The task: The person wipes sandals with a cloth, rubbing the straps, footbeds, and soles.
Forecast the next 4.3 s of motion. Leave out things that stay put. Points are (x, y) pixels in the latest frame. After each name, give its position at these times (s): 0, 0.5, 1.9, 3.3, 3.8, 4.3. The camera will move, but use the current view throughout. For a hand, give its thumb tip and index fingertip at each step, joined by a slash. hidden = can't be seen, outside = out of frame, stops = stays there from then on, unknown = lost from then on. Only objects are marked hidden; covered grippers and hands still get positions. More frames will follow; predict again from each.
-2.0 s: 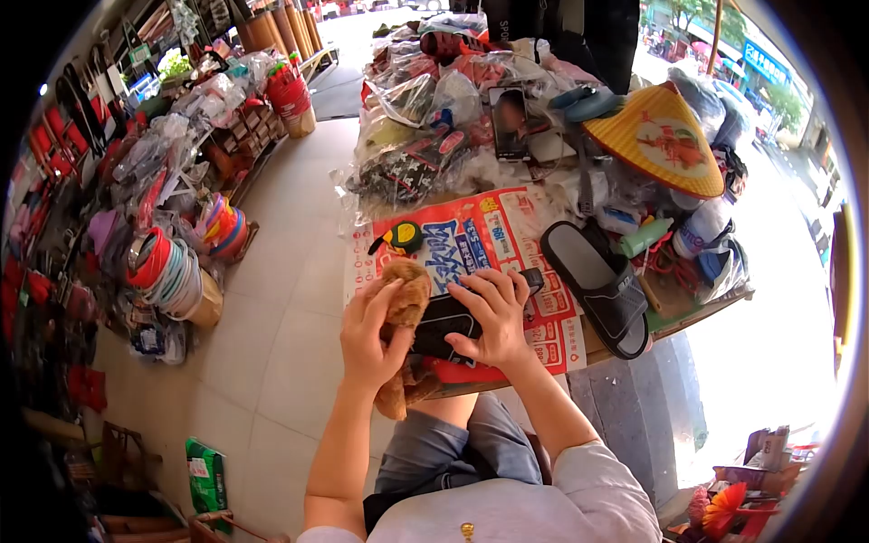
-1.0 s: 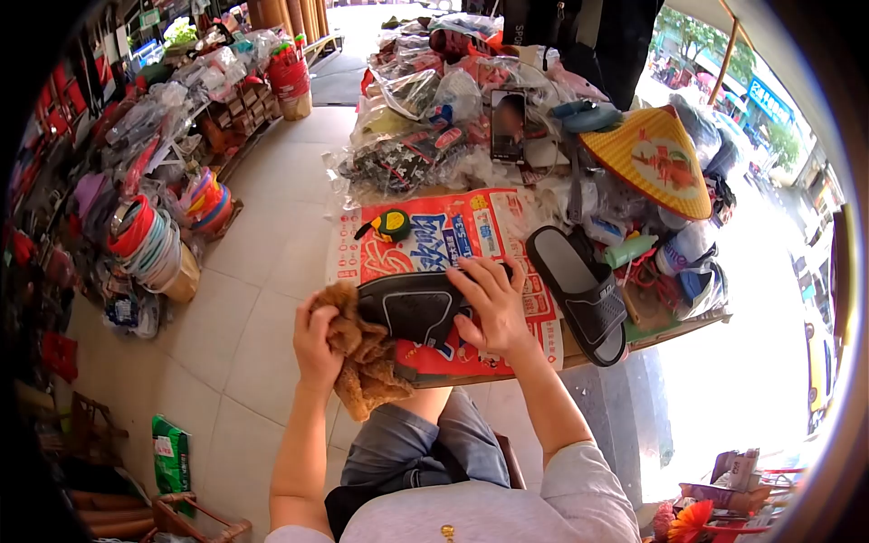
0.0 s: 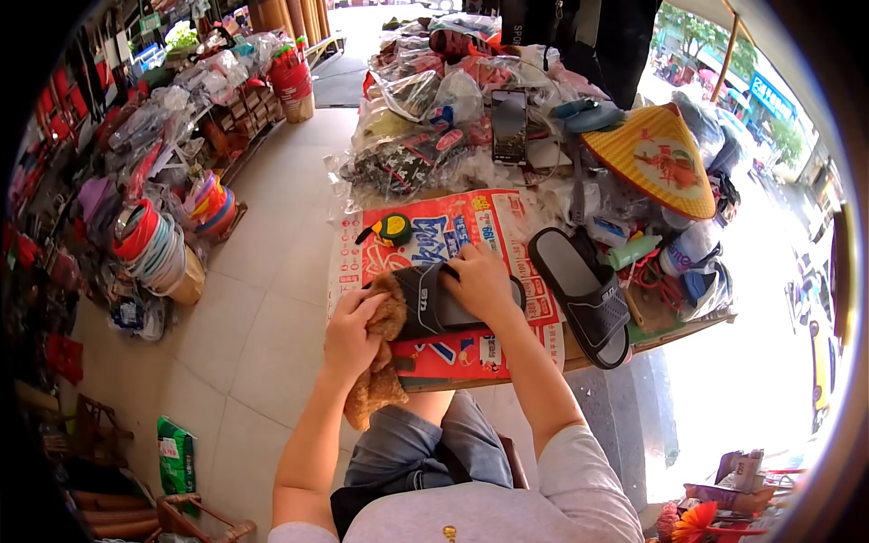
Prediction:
brown fuzzy cloth: (379, 345) (370, 352) (345, 347) (392, 349) (387, 356) (372, 351)
left hand: (370, 325)/(381, 297) (364, 328)/(379, 305) (330, 320)/(343, 296) (380, 348)/(391, 315) (377, 355)/(390, 329) (418, 343)/(440, 324)

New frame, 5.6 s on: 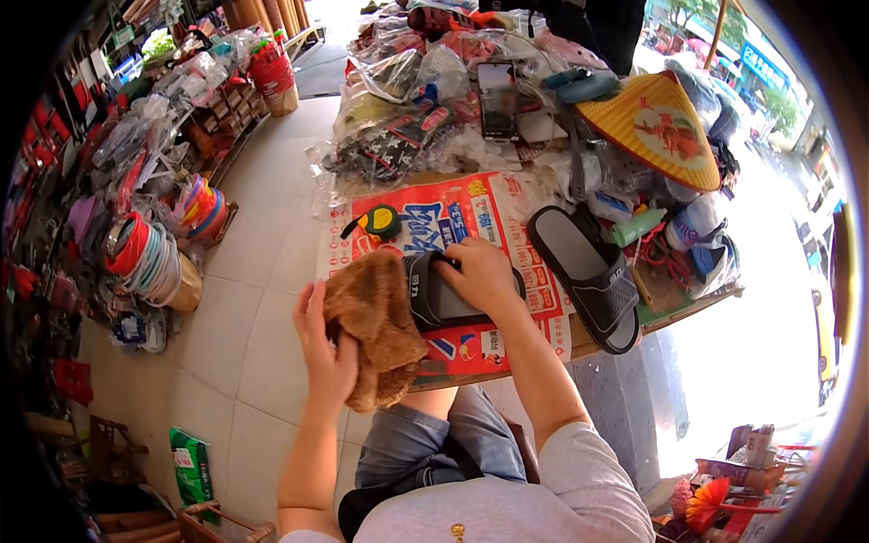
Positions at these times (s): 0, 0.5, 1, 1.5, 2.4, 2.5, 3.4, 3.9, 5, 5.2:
brown fuzzy cloth: (373, 327) (352, 324) (398, 325) (395, 323) (328, 315) (395, 314) (486, 285) (505, 283) (499, 293) (460, 299)
left hand: (347, 326)/(325, 282) (350, 333)/(351, 306) (384, 346)/(384, 331) (376, 347)/(381, 337) (324, 339)/(317, 323) (390, 357)/(384, 329) (388, 319)/(379, 282) stops
right hand: (434, 266)/(446, 261) (434, 265)/(447, 261) (435, 266)/(446, 261) (436, 265)/(448, 260) (443, 272)/(464, 216) (407, 352)/(437, 247) (518, 306)/(508, 273) (525, 293)/(518, 282) (513, 293)/(511, 273) (452, 303)/(448, 288)

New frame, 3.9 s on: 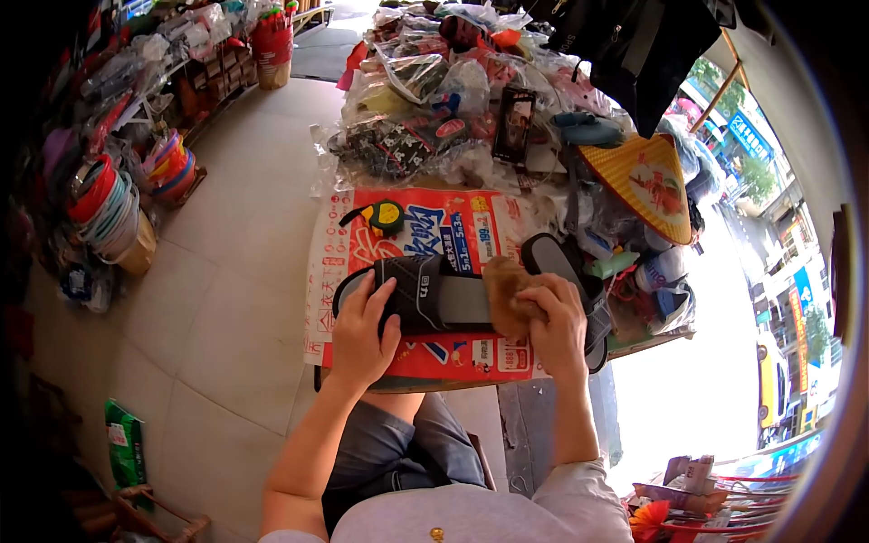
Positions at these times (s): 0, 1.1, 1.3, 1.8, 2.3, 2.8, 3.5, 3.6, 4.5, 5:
brown fuzzy cloth: (511, 297) (512, 305) (469, 306) (467, 307) (465, 315) (461, 316) (494, 308) (518, 310) (476, 325) (475, 331)
right hand: (528, 308)/(523, 298) (525, 307)/(527, 289) (460, 309)/(459, 294) (452, 306)/(467, 269) (479, 334)/(464, 296) (450, 324)/(439, 285) (493, 320)/(495, 292) (516, 315)/(519, 289) (479, 340)/(483, 313) (474, 347)/(478, 318)

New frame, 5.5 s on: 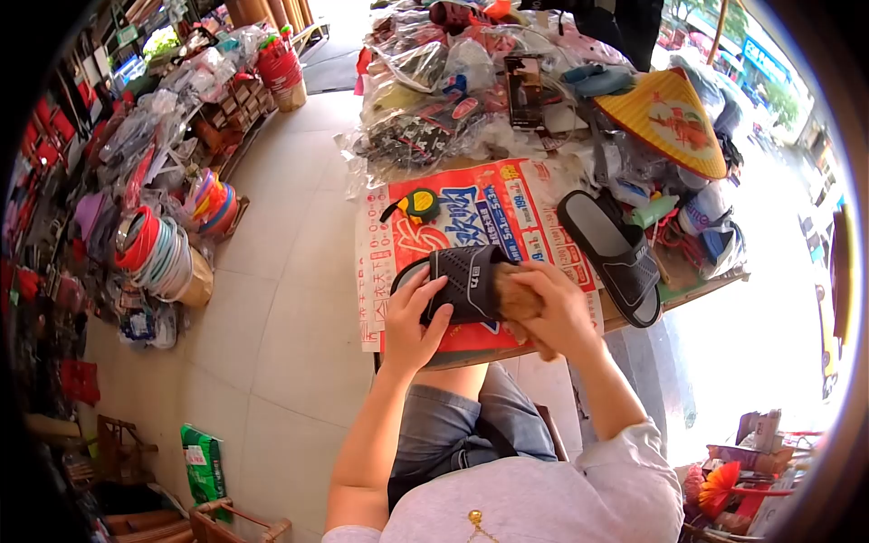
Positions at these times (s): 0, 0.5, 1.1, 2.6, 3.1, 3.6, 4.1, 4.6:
brown fuzzy cloth: (519, 301) (518, 295) (545, 301) (524, 298) (520, 309) (536, 307) (532, 301) (537, 298)
right hand: (522, 314)/(518, 280) (521, 305)/(517, 273) (548, 312)/(544, 279) (531, 308)/(521, 274) (525, 314)/(521, 278) (545, 315)/(547, 280) (533, 310)/(538, 271) (534, 310)/(537, 269)

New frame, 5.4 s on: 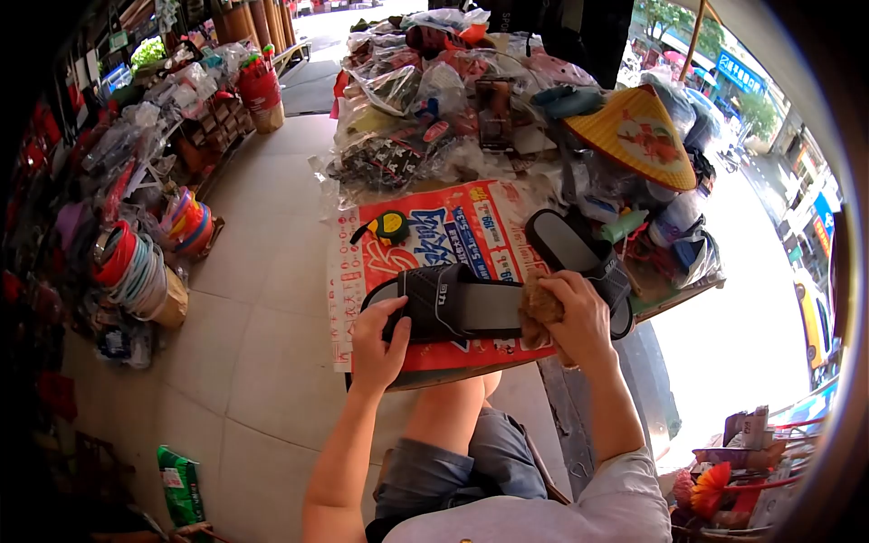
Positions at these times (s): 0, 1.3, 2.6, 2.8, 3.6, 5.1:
brown fuzzy cloth: (539, 311) (464, 321) (455, 289) (477, 278) (440, 295) (494, 313)
black slide sandal with grey footbed: (455, 305) (438, 314) (438, 358) stops
left hand: (400, 319)/(399, 299) (391, 325)/(370, 298) (393, 279)/(399, 258) (395, 277)/(401, 256) (393, 274)/(398, 259) (404, 286)/(414, 277)
right hand: (543, 317)/(541, 284) (479, 334)/(470, 295) (459, 302)/(448, 266) (477, 288)/(470, 250) (452, 303)/(436, 273) (493, 328)/(491, 291)

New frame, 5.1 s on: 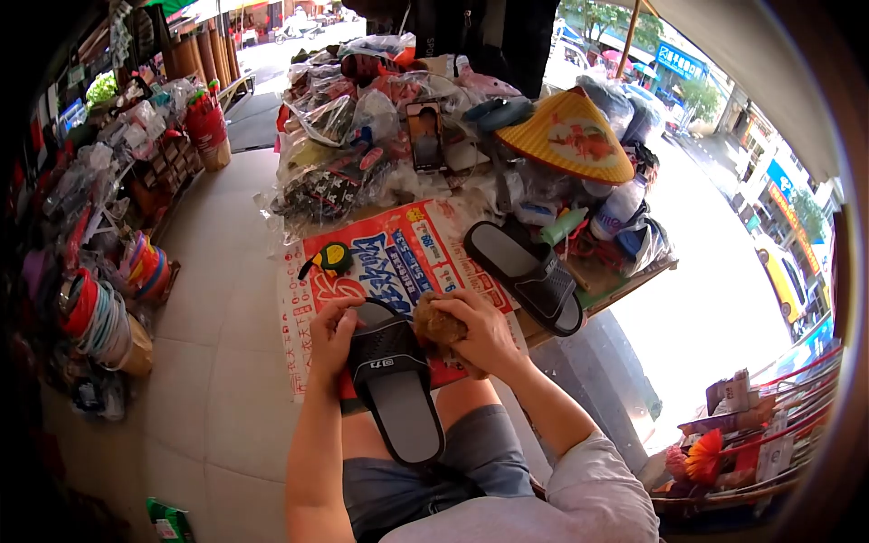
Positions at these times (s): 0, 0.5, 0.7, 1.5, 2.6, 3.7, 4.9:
brown fuzzy cloth: (440, 327) (455, 367) (452, 342) (415, 443) (424, 454) (481, 359) (425, 305)
black slide sandal with grey footbed: (394, 380) (391, 378) (381, 372) (374, 364) (376, 364) (379, 365) (389, 331)
left hand: (351, 312)/(359, 302) (347, 306)/(349, 310) (325, 296)/(326, 304) (319, 298)/(325, 309) (319, 298)/(327, 310) (313, 287)/(322, 295) (333, 279)/(356, 291)
right hand: (441, 342)/(433, 306) (453, 381)/(443, 345) (452, 354)/(449, 315) (424, 441)/(396, 418) (432, 455)/(399, 438) (478, 358)/(473, 329) (421, 297)/(416, 257)

